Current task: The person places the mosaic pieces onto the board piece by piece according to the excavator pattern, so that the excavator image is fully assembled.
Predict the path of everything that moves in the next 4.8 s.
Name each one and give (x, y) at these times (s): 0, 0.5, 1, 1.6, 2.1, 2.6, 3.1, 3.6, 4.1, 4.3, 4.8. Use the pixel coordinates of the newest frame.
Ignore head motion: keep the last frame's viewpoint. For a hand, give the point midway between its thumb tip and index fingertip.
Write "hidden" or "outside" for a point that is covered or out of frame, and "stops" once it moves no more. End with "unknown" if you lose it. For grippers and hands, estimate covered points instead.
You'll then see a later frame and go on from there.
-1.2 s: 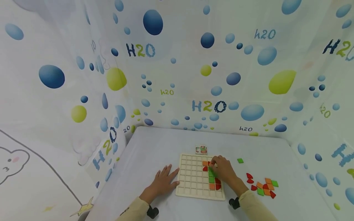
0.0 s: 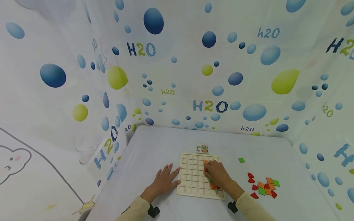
green square tile: (242, 160) (242, 160) (242, 160) (236, 160) (233, 162) (228, 168) (215, 170) (208, 175) (206, 178) stops
right hand: (200, 174) (200, 175) (220, 161) (230, 159) (229, 163) (223, 168) (209, 171) (201, 178) stops

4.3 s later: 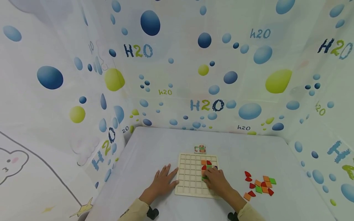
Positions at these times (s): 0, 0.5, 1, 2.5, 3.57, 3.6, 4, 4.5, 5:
orange square tile: (265, 179) (265, 179) (265, 179) (262, 176) (254, 173) (254, 173) (239, 170) (213, 177) (204, 182)
right hand: (199, 179) (200, 180) (200, 180) (258, 177) (250, 173) (250, 173) (235, 172) (207, 177) (198, 184)

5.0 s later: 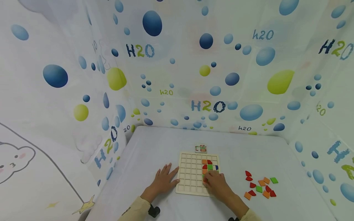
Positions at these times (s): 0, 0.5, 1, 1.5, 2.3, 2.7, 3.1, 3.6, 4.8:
red quarter-circle tile: (248, 174) (248, 174) (248, 174) (248, 174) (245, 172) (244, 171) (240, 170) (234, 163) (199, 160)
right hand: (199, 183) (198, 185) (199, 185) (199, 185) (229, 173) (238, 171) (236, 170) (229, 164) (193, 161)

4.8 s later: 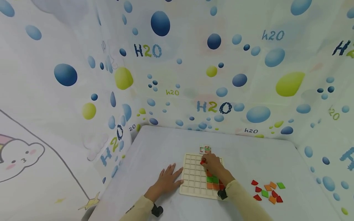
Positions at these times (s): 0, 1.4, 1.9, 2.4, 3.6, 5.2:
orange square tile: (273, 185) (273, 185) hidden hidden (234, 165) (204, 167)
right hand: (197, 163) (204, 163) (251, 180) unknown

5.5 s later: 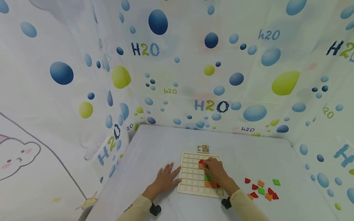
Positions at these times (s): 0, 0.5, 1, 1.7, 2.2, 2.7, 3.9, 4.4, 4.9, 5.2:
green square tile: (261, 191) (261, 191) (261, 191) (261, 191) (261, 191) (263, 191) (249, 175) (228, 167) (205, 170) (201, 171)
orange square tile: (261, 184) (261, 184) (260, 183) (262, 185) (258, 177) stops
right hand: (199, 167) (226, 171) (255, 185) (253, 187) (257, 189) (258, 194) (245, 175) (224, 168) (200, 171) (196, 173)

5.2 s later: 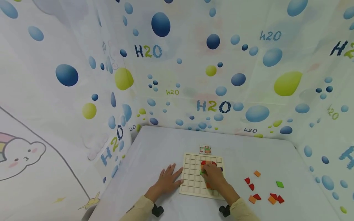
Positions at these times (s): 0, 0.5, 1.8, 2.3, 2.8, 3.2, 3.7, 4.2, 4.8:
orange square tile: (257, 174) (257, 174) (257, 174) (253, 172) (250, 171) (249, 170) hidden hidden hidden
red quarter-circle tile: (247, 180) (247, 180) (247, 180) (247, 180) (247, 180) (247, 180) (246, 180) (243, 176) (240, 176)
right hand: (198, 174) (198, 174) (212, 169) (247, 171) (251, 174) (248, 174) (243, 176) (238, 177) (235, 176)

